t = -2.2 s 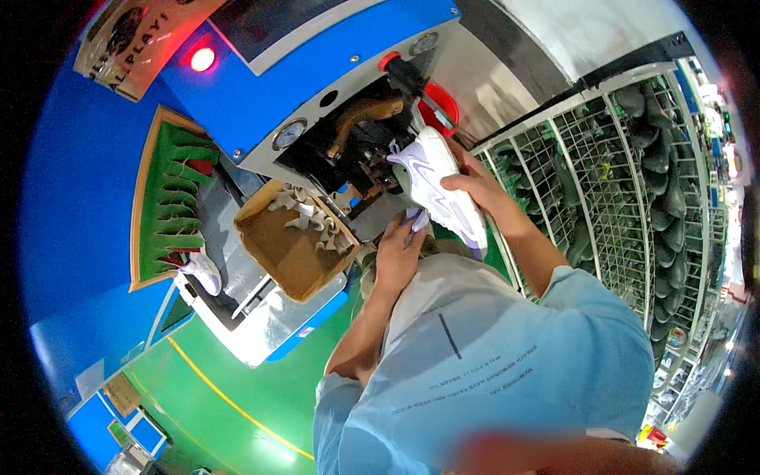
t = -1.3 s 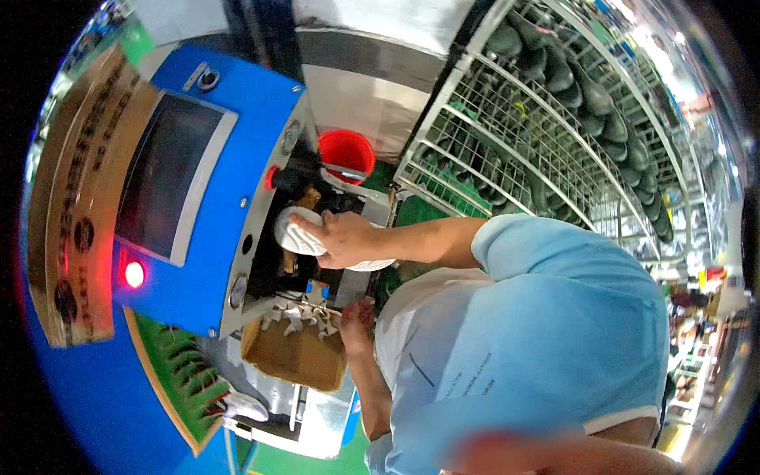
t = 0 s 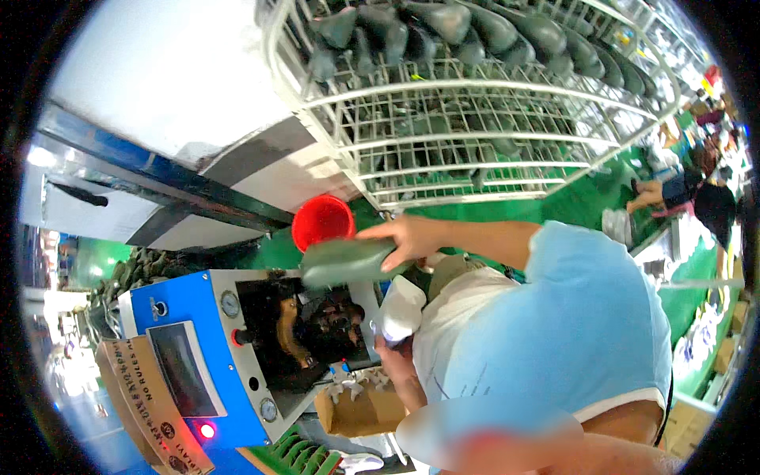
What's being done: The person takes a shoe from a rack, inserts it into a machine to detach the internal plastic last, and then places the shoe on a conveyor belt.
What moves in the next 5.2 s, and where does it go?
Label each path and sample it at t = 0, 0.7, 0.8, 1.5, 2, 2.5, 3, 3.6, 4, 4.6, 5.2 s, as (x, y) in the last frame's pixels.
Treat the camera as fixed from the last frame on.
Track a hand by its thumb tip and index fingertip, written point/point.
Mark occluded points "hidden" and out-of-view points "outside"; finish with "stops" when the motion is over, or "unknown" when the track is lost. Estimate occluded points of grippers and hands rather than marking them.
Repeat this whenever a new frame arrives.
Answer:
white and purple sneaker: (399, 311) (391, 322) (395, 352) (433, 465) hidden hidden hidden hidden hidden (425, 453) (425, 453)
white and purple sneaker: (359, 461) (359, 461) (359, 461) (359, 461) (365, 464) (340, 464) (344, 409) (368, 362) (377, 342) (394, 323) (334, 315)
dark green plastic shoe last: (347, 261) (336, 110) hidden hidden hidden hidden hidden hidden hidden hidden hidden
small white shoe insert: hidden hidden hidden hidden hidden hidden hidden hidden hidden (368, 369) (353, 336)
left hand: (379, 334)/(383, 323) (380, 358)/(384, 349) (393, 393)/(390, 387) (442, 434)/(445, 438) (349, 457)/(347, 465) (311, 438)/(305, 445) (346, 417)/(339, 407) (359, 386)/(352, 377) (372, 392)/(367, 384) (377, 361)/(370, 357) (361, 338)/(361, 333)
right hand: (386, 271)/(357, 239) (327, 114)/(342, 99) (330, 118)/(341, 110) (264, 407)/(247, 406) (284, 420)/(260, 414) (280, 429)/(253, 427) (335, 421)/(287, 392) (322, 358)/(312, 378) (345, 342)/(345, 363) (383, 327)/(349, 315) (329, 326)/(286, 304)

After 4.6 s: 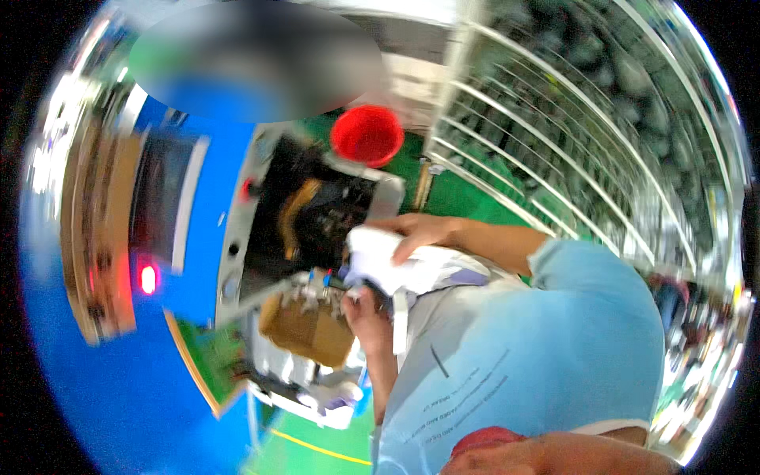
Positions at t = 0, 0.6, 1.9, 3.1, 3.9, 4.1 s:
white and purple sneaker: (336, 394) (336, 394) (336, 394) (336, 394) (326, 413) (357, 423)
white and purple sneaker: (410, 266) (359, 222) (424, 276) (393, 270) (324, 376) (358, 394)
dark green plastic shoe last: hidden hidden (361, 231) (517, 53) hidden hidden
small white shoe insert: (353, 294) (353, 254) hidden hidden hidden hidden
left hand: (366, 292)/(361, 284) (361, 260)/(362, 255) (384, 263)/(417, 257) (364, 291)/(370, 285) (350, 386)/(346, 393) (379, 409)/(377, 414)
right hand: (400, 264)/(367, 232) (343, 232)/(313, 186) (429, 285)/(413, 252) (488, 71)/(496, 73) (374, 224)/(353, 205) (368, 248)/(345, 233)

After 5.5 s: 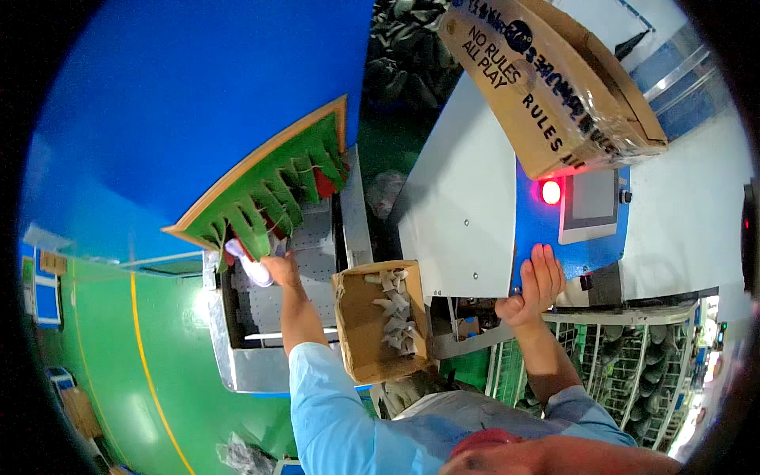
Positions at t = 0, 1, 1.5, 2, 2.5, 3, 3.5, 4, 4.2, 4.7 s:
white and purple sneaker: (279, 247) (421, 366) (526, 365) (523, 368) (514, 379) (530, 374) (530, 330) (507, 312) (512, 313) (504, 364)
dark green plastic shoe last: hidden (380, 361) (425, 371) (458, 377) (483, 380) (500, 363) hidden hidden hidden (506, 315)
small white shoe insert: hidden hidden hidden hidden hidden (486, 371) (488, 349) (415, 339) (384, 332) hidden
left hand: (295, 251)/(271, 250) (436, 409)/(424, 366) (469, 360)/(451, 337) (473, 367)/(461, 369) (490, 370)/(495, 369) (492, 380)/(486, 366) (491, 352)/(488, 347) (438, 341)/(439, 350) (393, 329)/(398, 334) (486, 344)/(496, 359)
right hand: (521, 294)/(528, 258) (454, 392)/(448, 318) (518, 403)/(559, 341) (522, 399)/(544, 340) (533, 386)/(517, 363) (543, 377)/(535, 339) (522, 330)/(541, 290) (495, 315)/(520, 279) (497, 322)/(525, 287) (495, 392)/(520, 365)

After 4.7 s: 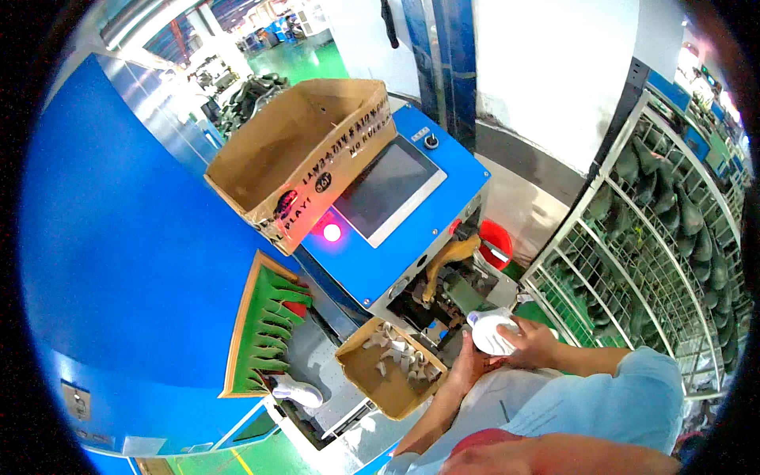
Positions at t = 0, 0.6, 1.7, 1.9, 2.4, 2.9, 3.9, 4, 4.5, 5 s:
white and purple sneaker: (494, 332) (502, 363) (397, 400) (335, 420) (359, 448) stops
white and purple sneaker: (297, 392) (297, 392) (297, 392) (297, 392) (297, 392) (319, 391) (507, 349) (516, 347) (539, 330) (512, 315)
dark green plastic shoe last: (465, 297) (468, 313) hidden hidden hidden hidden hidden hidden hidden hidden
small white shoe insert: hidden hidden hidden hidden hidden hidden hidden (477, 400) (485, 371) (492, 344)
left hand: (466, 331)/(494, 332) (490, 358)/(493, 355) (366, 440)/(364, 430) (360, 449)/(364, 450) (308, 408)/(311, 411) (349, 340)/(332, 341) (474, 371)/(470, 371) (482, 364)/(480, 364) (464, 357)/(475, 356) (486, 353)/(482, 346)
right hand: (505, 359)/(498, 325) (485, 326)/(482, 308) (580, 242)/(580, 236) (497, 270)/(489, 257) (394, 306)/(382, 275) (377, 309)/(368, 282) (500, 333)/(468, 328) (508, 329)/(479, 327) (525, 329)/(497, 302) (507, 308)/(497, 277)

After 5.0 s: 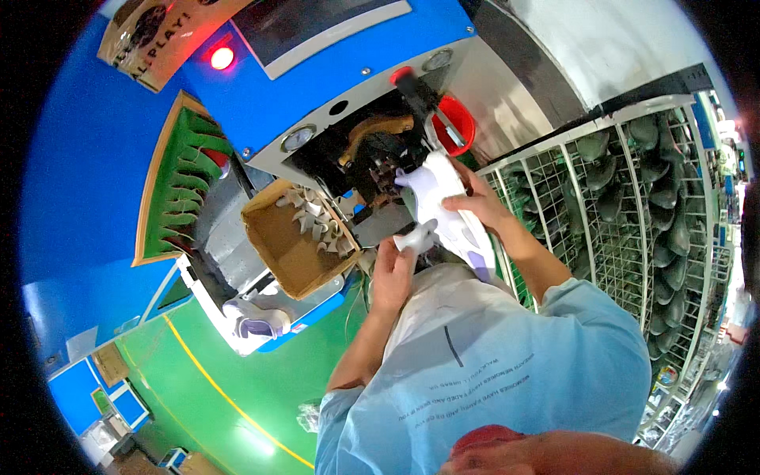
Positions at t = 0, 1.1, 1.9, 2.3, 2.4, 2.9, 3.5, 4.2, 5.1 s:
white and purple sneaker: (258, 321) (258, 321) (258, 321) (258, 321) (258, 321) (258, 321) (241, 331) outside hidden
white and purple sneaker: (449, 214) (395, 167) (420, 267) (417, 252) (436, 252) (398, 265) (252, 313) outside hidden
dark green plastic shoe last: (411, 204) hidden (398, 190) (602, 229) (618, 237) hidden hidden hidden hidden
left hand: (405, 247)/(403, 237) (352, 233)/(361, 235) (409, 251)/(419, 250) (371, 241)/(383, 241) (391, 241)/(397, 244) (345, 281)/(338, 276) (285, 320)/(278, 326) outside (244, 203)/(229, 203)
right hand: (445, 203)/(445, 162) (395, 170)/(391, 130) (413, 216)/(411, 187) (579, 249)/(600, 244) (597, 242)/(613, 242) (597, 221)/(612, 220) (434, 201)/(425, 179) (382, 221)/(361, 209) (299, 140)/(292, 95)

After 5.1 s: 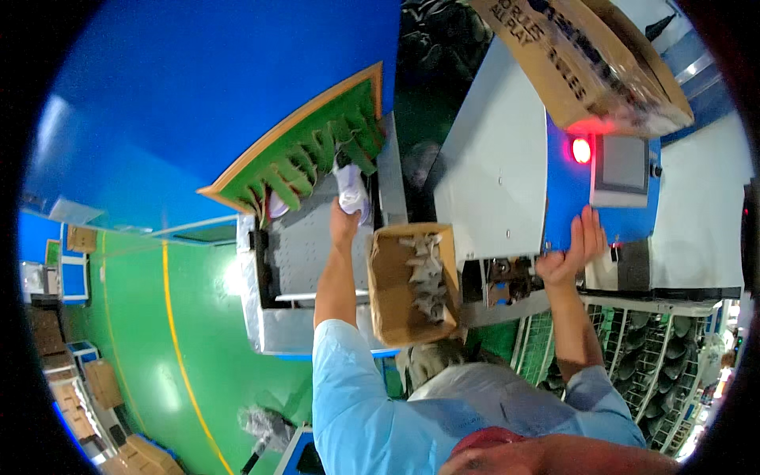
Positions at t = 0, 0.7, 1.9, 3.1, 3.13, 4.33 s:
white and purple sneaker: (350, 188) (351, 215) (548, 349) (546, 298) (543, 294) (513, 381)
dark green plastic shoe last: (343, 160) (343, 217) (510, 329) hidden hidden (530, 306)
small white shoe insert: hidden hidden (509, 345) (507, 307) (505, 301) hidden
left hand: (360, 210)/(343, 198) (357, 248)/(334, 226) (504, 343)/(502, 350) (514, 304)/(513, 306) (511, 303)/(511, 306) (501, 344)/(498, 350)
right hand: (560, 252)/(577, 216) (557, 250)/(576, 220) (556, 347)/(552, 310) (527, 294)/(558, 256) (526, 292)/(556, 254) (535, 335)/(547, 314)

